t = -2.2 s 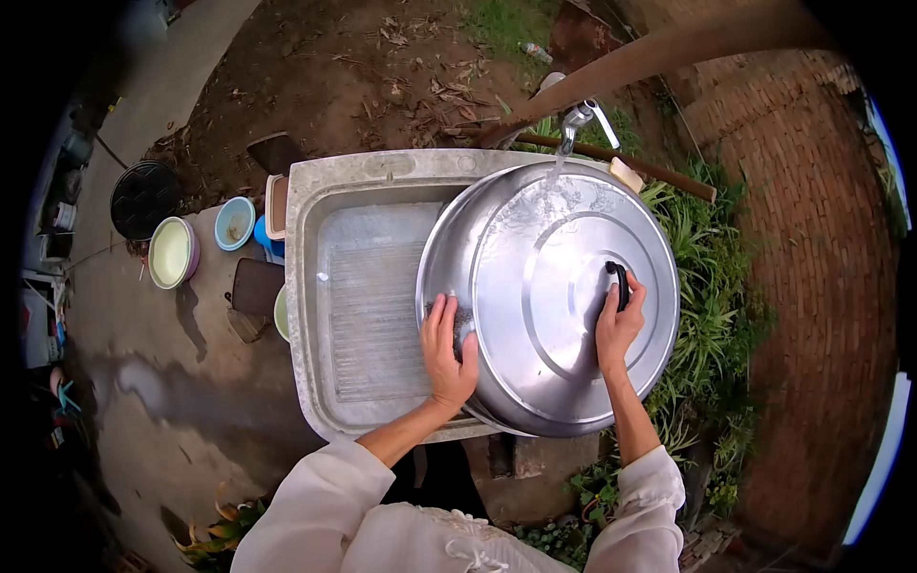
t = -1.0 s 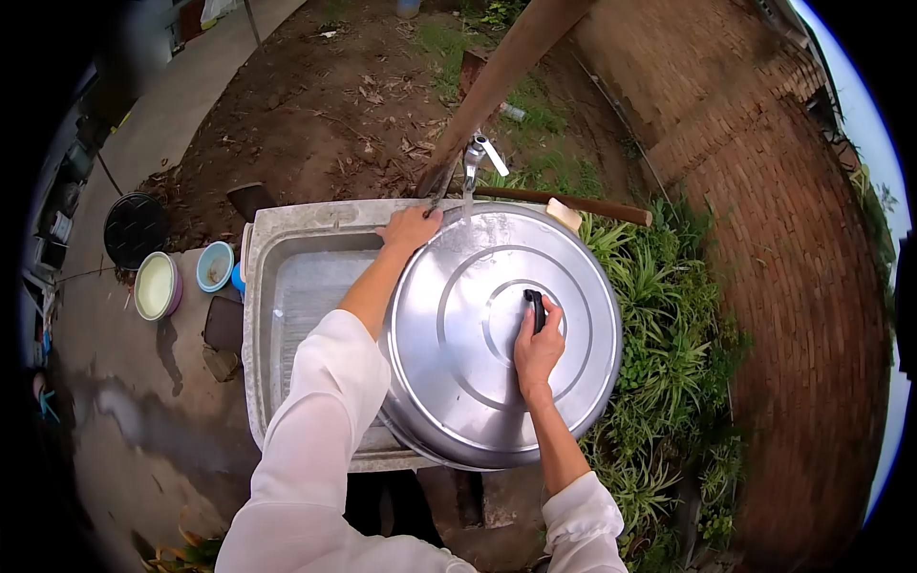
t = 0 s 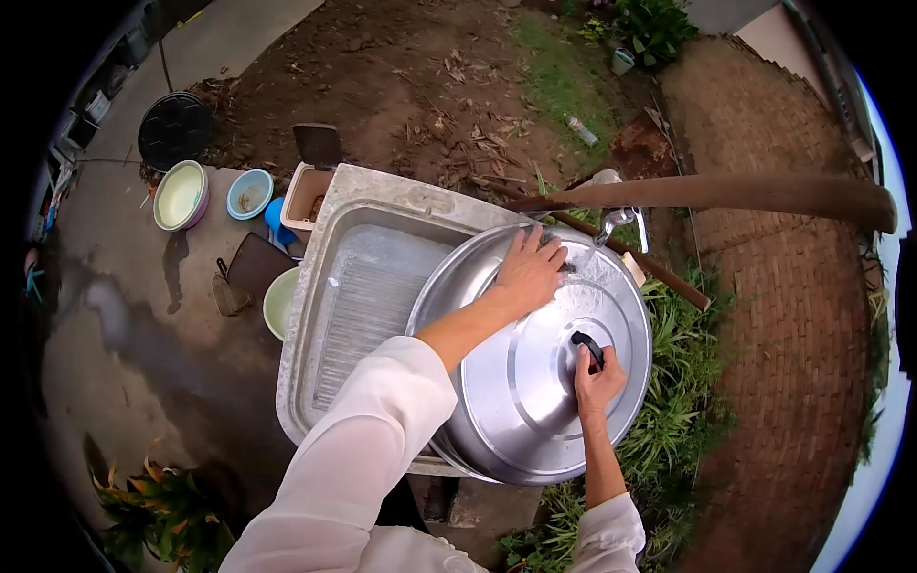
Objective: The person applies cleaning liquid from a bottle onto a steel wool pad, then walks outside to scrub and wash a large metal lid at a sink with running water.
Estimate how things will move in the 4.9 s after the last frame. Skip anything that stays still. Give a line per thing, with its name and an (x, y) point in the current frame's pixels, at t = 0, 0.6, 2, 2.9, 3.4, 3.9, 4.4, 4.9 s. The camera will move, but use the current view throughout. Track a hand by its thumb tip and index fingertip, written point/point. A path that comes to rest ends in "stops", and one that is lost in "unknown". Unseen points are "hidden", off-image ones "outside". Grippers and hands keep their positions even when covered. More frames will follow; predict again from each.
large round metal lid with black handle: (532, 354) (535, 356) (524, 354) (534, 365) (540, 377) (522, 358) stops
steel wool pad: (562, 265) (509, 251) hidden (510, 274) (524, 362) (442, 295) (487, 291) (435, 294)
left hand: (558, 288)/(564, 264) (504, 259)/(511, 242) (486, 274)/(496, 255) (511, 301)/(524, 273) (515, 371)/(529, 337) (448, 316)/(449, 299) (485, 292)/(497, 268) (436, 305)/(437, 298)
right hand: (585, 345)/(592, 364) (579, 349)/(589, 375) (583, 358)/(594, 384) (583, 354)/(595, 382) (582, 354)/(594, 381) (584, 357)/(594, 382) (586, 357)/(598, 383) (587, 360)/(600, 377)

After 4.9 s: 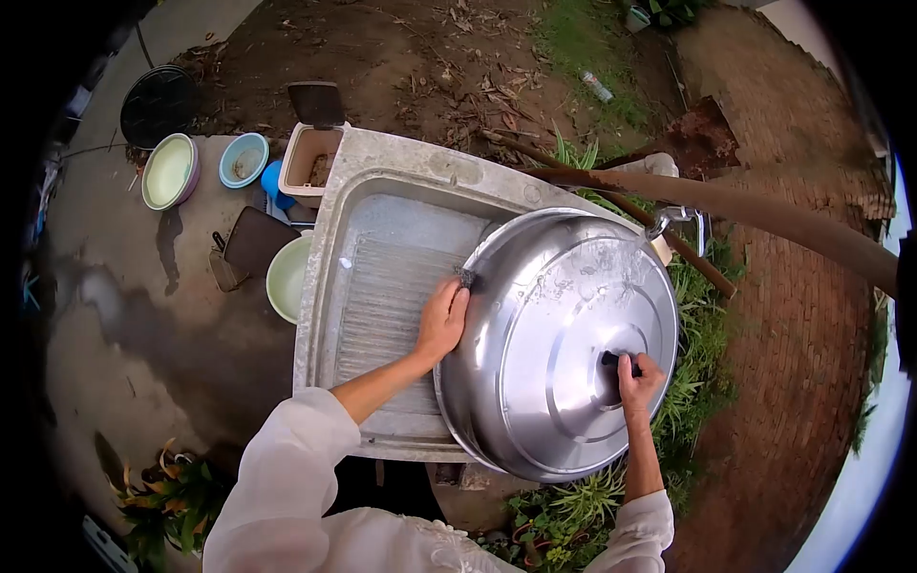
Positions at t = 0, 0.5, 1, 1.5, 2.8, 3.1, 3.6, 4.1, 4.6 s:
large round metal lid with black handle: (557, 344) (558, 338) (586, 346) (607, 366) (592, 353) (578, 346) (561, 341) (564, 355) (569, 348)
steel wool pad: (466, 279) (547, 209) (631, 249) (579, 215) (628, 333) (604, 220) (478, 236) (428, 295) (604, 252)
left hand: (467, 292)/(467, 283) (538, 225)/(539, 215) (623, 267)/(633, 241) (586, 223)/(572, 207) (619, 322)/(636, 305) (597, 231)/(596, 213) (472, 249)/(470, 238) (429, 308)/(428, 297) (596, 280)/(612, 260)
right hand: (624, 354)/(635, 371) (628, 346)/(630, 362) (627, 349)/(626, 362) (630, 351)/(639, 354) (629, 353)/(653, 325) (629, 354)/(651, 325) (629, 353)/(651, 329) (622, 363)/(635, 335) (616, 357)/(616, 331)

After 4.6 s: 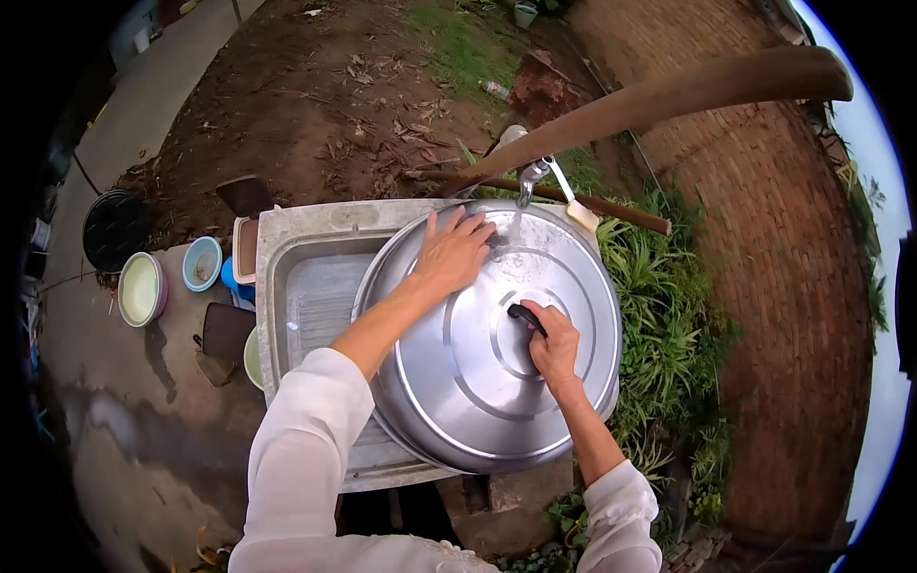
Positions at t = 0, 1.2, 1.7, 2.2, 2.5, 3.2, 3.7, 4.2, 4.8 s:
large round metal lid with black handle: (487, 337) (491, 334) (509, 335) (505, 341) (492, 352) (495, 353) (496, 354) stops
steel wool pad: (490, 238) (474, 275) (388, 327) (405, 252) (382, 295) (425, 244) (445, 270) (466, 326) (491, 326)
left hand: (491, 266)/(502, 242) (461, 284)/(486, 263) (391, 326)/(391, 305) (406, 265)/(409, 261) (384, 305)/(387, 299) (419, 260)/(424, 257) (436, 290)/(448, 267) (461, 338)/(472, 299) (484, 340)/(485, 298)
right hand: (541, 330)/(526, 305) (544, 328)/(536, 317) (571, 333)/(563, 322) (567, 336)/(563, 329) (542, 358)/(533, 348) (512, 355)/(539, 360) stops

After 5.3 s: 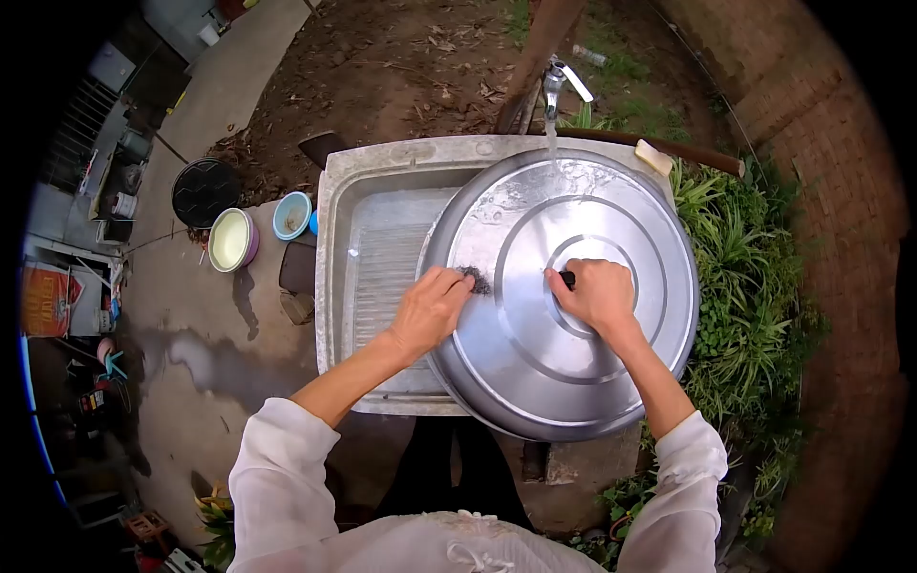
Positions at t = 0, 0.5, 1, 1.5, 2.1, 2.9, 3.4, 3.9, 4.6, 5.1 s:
steel wool pad: (474, 281) (496, 213) (495, 239) (548, 315) (495, 305) (465, 276) (486, 275) stops
left hand: (468, 279)/(471, 266) (481, 239)/(493, 226) (477, 261)/(491, 244) (528, 325)/(549, 309) (475, 323)/(494, 302) (446, 297)/(460, 275) (471, 298)/(488, 275) stops
right hand: (551, 274)/(575, 286) (553, 273)/(575, 284) (557, 271)/(575, 285) (559, 261)/(576, 279) (561, 259)/(578, 270) (554, 183)/(561, 177) (569, 80)/(571, 125) (650, 163)/(659, 151) (643, 164)/(648, 147) (656, 155)/(654, 139)

